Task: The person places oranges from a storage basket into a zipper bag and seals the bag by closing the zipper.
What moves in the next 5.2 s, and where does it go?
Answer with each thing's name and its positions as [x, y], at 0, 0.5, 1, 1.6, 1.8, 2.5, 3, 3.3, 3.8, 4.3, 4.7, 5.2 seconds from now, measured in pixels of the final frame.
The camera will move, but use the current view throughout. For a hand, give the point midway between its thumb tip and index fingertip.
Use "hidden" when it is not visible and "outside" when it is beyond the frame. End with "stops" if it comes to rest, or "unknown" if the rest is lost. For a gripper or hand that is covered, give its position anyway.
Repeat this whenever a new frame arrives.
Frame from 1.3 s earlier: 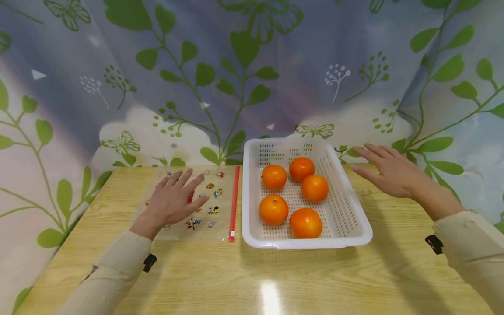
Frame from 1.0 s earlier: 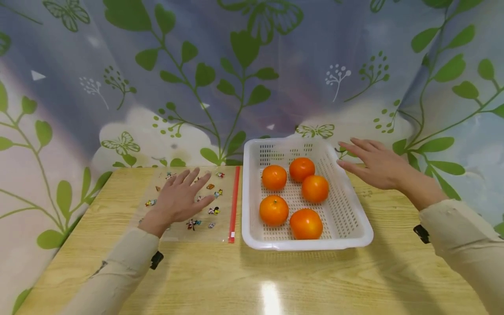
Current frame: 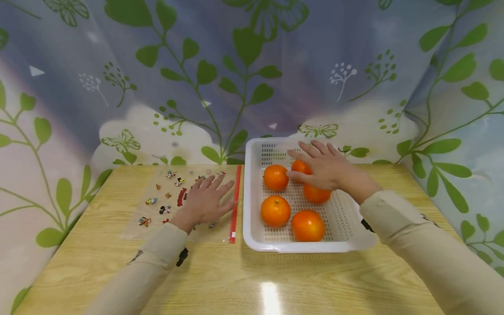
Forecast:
clear cartoon-print zipper bag with red seal: [187, 203] [187, 203] [187, 203] [187, 203] [188, 203] [188, 202] [195, 196] [203, 195] [208, 196] [210, 197] [211, 199] [213, 200]
left hand: [236, 190] [241, 194] [235, 205] [240, 200] [241, 198] [229, 189] [223, 169] [225, 166] [232, 163] [234, 164] [234, 166] [235, 168]

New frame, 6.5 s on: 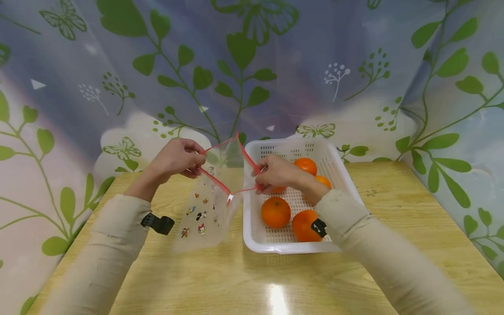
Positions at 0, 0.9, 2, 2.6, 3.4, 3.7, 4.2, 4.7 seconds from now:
orange: [306, 227] [306, 227] [306, 227] [306, 227] [307, 227] [306, 227] [303, 220] [274, 173]
left hand: [208, 160] [191, 157] [208, 161] [210, 160] [215, 161] [215, 162] [219, 164] [220, 164]
right hand: [254, 178] [263, 177] [277, 182] [299, 212] [299, 223] [298, 223] [298, 211] [275, 168]

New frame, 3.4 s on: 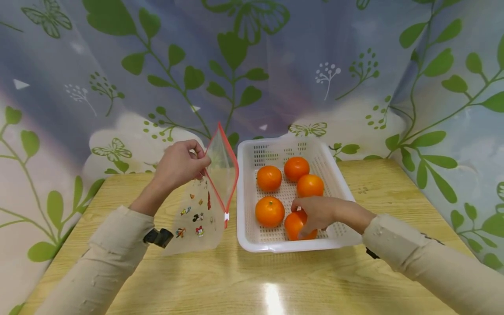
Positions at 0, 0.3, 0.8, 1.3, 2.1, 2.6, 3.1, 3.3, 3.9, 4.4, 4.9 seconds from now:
clear cartoon-print zipper bag with red seal: [203, 197] [204, 197] [206, 198] [206, 198] [207, 198] [207, 195] [209, 193] [209, 193] [210, 187] stops
orange: [300, 226] [299, 226] [297, 218] [268, 172] [234, 172] [234, 185] [226, 200] [225, 200] [188, 218] stops
left hand: [207, 161] [208, 162] [211, 164] [213, 164] [215, 159] [217, 157] [220, 154] [219, 154] [211, 149] stops
right hand: [293, 222] [291, 222] [292, 210] [268, 167] [235, 166] [233, 182] [229, 193] [228, 193] [247, 168] [269, 173] [266, 200]

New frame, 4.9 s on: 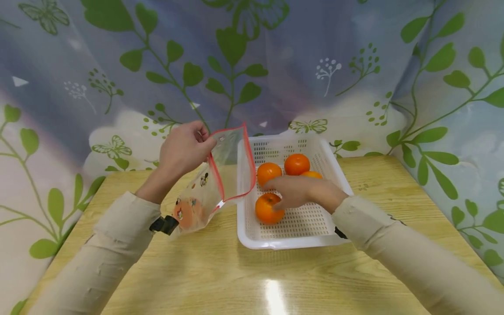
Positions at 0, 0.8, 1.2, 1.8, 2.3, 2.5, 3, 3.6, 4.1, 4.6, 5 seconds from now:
clear cartoon-print zipper bag with red seal: [209, 184] [211, 180] [216, 178] [220, 179] [222, 178] [221, 178] [222, 180] [221, 180] [221, 179] stops
orange: [189, 214] [194, 213] [201, 212] stops
orange: [269, 208] [266, 211] [267, 211] [274, 203] [286, 162] [288, 145] [264, 121] [244, 143] [244, 147] [217, 187] [207, 188]
left hand: [210, 144] [209, 139] [209, 135] [219, 138] [224, 139] [225, 139] [229, 137] [226, 137] [221, 134] [219, 134] [214, 136]
right hand: [266, 197] [265, 207] [266, 206] [271, 199] [284, 160] [286, 143] [267, 124] [245, 143] [244, 148] [248, 147] [264, 145]

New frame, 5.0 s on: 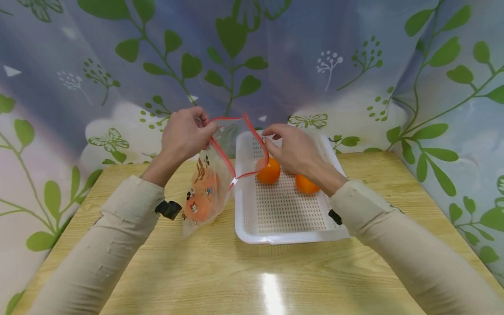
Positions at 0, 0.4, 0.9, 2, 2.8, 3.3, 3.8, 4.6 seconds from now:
orange: [307, 182] [307, 182] [307, 182] [311, 183] [305, 184] [286, 141] [246, 149] [234, 172]
left hand: [212, 130] [213, 130] [221, 135] [224, 136] [222, 136] [221, 136] [222, 134] [224, 132]
right hand: [263, 140] [280, 148] [295, 165] [300, 184] [296, 180] [288, 143] [255, 151] [241, 168]

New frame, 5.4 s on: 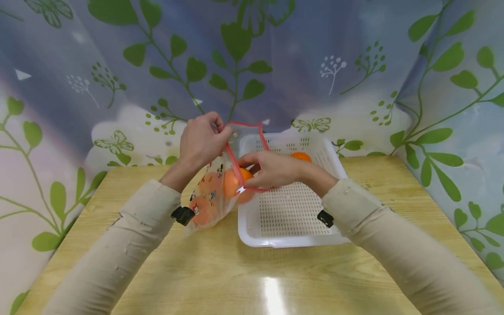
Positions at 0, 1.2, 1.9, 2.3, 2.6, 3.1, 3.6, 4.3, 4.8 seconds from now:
orange: [239, 185] [225, 192] stops
orange: [300, 159] [300, 159] [296, 166] [296, 166] [297, 166] [299, 162] [289, 142] [248, 153] [245, 152]
right hand: [239, 177] [290, 147] [290, 163] [290, 163] [290, 162] [295, 157] [285, 139] [249, 157] [245, 159]

